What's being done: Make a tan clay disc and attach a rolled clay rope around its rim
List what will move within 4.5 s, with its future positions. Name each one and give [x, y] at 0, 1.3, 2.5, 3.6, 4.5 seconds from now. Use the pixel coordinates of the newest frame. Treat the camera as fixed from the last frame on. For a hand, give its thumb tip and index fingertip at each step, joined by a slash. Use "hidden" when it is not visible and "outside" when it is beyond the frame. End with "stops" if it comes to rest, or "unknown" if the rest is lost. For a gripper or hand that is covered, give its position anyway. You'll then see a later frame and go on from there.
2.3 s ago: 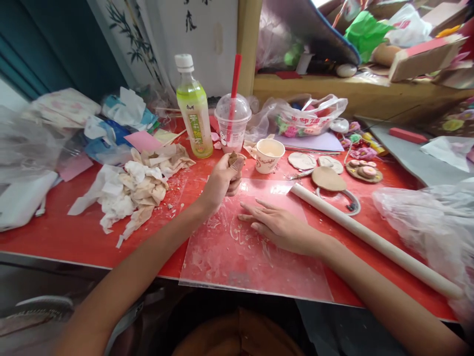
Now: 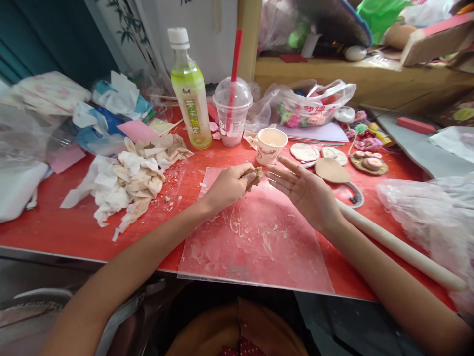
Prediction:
tan clay lump rolled into a rope: [253, 176] [235, 173] [241, 183] [245, 171] [254, 181]
left hand: [257, 173]/[254, 184] [241, 162]/[247, 167] [249, 167]/[256, 175] [248, 162]/[252, 171] [259, 177]/[260, 185]
right hand: [298, 164]/[277, 157] [302, 160]/[272, 166] [302, 160]/[276, 166] [300, 161]/[274, 167] [291, 165]/[276, 175]

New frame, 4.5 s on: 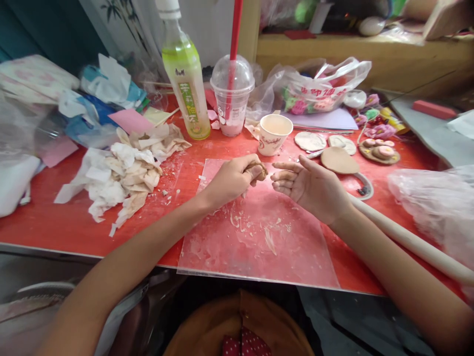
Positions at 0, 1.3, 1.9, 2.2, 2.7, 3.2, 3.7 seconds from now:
tan clay lump rolled into a rope: [256, 172] [247, 154] [249, 161] [248, 163] [255, 163] [251, 173] [255, 162]
left hand: [261, 168]/[263, 176] [262, 162]/[259, 143] [254, 158]/[250, 171] [268, 167]/[274, 150] [275, 167]/[268, 170] [258, 166]/[262, 172] [263, 161]/[267, 157]
right hand: [297, 154]/[280, 165] [299, 154]/[280, 166] [299, 155]/[280, 165] [298, 155]/[280, 167] [295, 156]/[280, 168] [291, 161]/[277, 172] [287, 162]/[269, 176]

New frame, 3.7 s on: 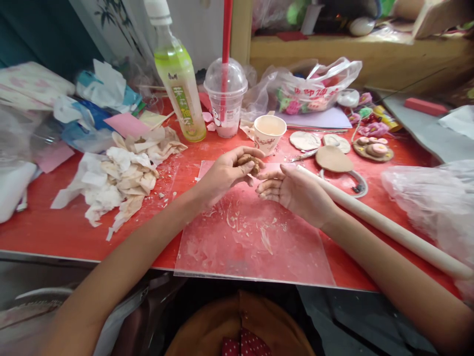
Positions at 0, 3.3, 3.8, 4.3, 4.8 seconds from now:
left hand: [256, 162]/[260, 158] [236, 142]/[230, 99] [267, 185]/[272, 175] [262, 210]/[267, 182] [264, 207]/[263, 183]
right hand: [280, 163]/[263, 177] [239, 179]/[243, 156] [295, 165]/[258, 182] [295, 179]/[284, 157] [307, 170]/[290, 153]

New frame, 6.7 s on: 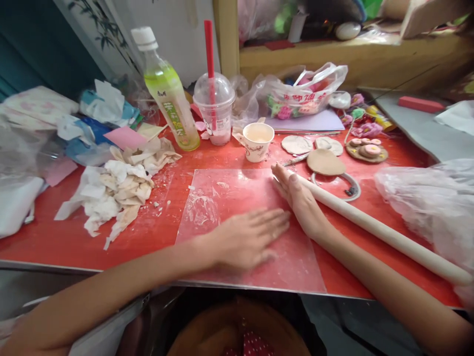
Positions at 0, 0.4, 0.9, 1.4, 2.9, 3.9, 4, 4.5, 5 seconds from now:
tan clay lump rolled into a rope: hidden hidden hidden [246, 207] hidden [247, 204] [241, 198] [252, 192] [256, 190]
left hand: [271, 242]/[283, 215] [276, 229]/[277, 198] [246, 179]/[248, 165] [268, 252]/[284, 240] [289, 251]/[295, 217] [227, 211]/[221, 208] [218, 205]/[212, 198] [255, 228]/[266, 196] [261, 218]/[267, 188]
right hand: [294, 174]/[275, 161] [295, 173]/[277, 160] [298, 172]/[277, 160] [297, 173]/[275, 162] [308, 166]/[278, 159] [273, 203]/[264, 203] [268, 201]/[258, 191] [291, 181]/[275, 161] unknown

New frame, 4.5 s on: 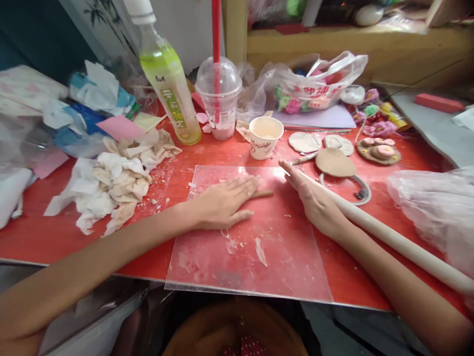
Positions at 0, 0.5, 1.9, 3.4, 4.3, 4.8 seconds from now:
tan clay lump rolled into a rope: [256, 195] [259, 192] hidden [267, 227] hidden hidden
left hand: [258, 233]/[271, 199] [265, 222]/[271, 190] [289, 230]/[293, 201] [242, 235]/[238, 230] [262, 224]/[278, 197] [268, 220]/[274, 186]

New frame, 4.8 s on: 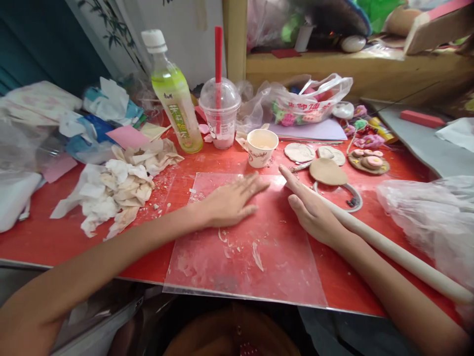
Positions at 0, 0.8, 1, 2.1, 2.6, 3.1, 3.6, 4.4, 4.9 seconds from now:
tan clay lump rolled into a rope: hidden [245, 219] [243, 218] [247, 205] [237, 210] hidden hidden hidden [248, 219]
left hand: [265, 225]/[271, 192] [222, 233]/[222, 217] [218, 226]/[218, 221] [236, 215]/[237, 180] [202, 222]/[207, 204] [284, 234]/[287, 202] [280, 229]/[287, 202] [289, 228]/[293, 204] [225, 253]/[228, 215]

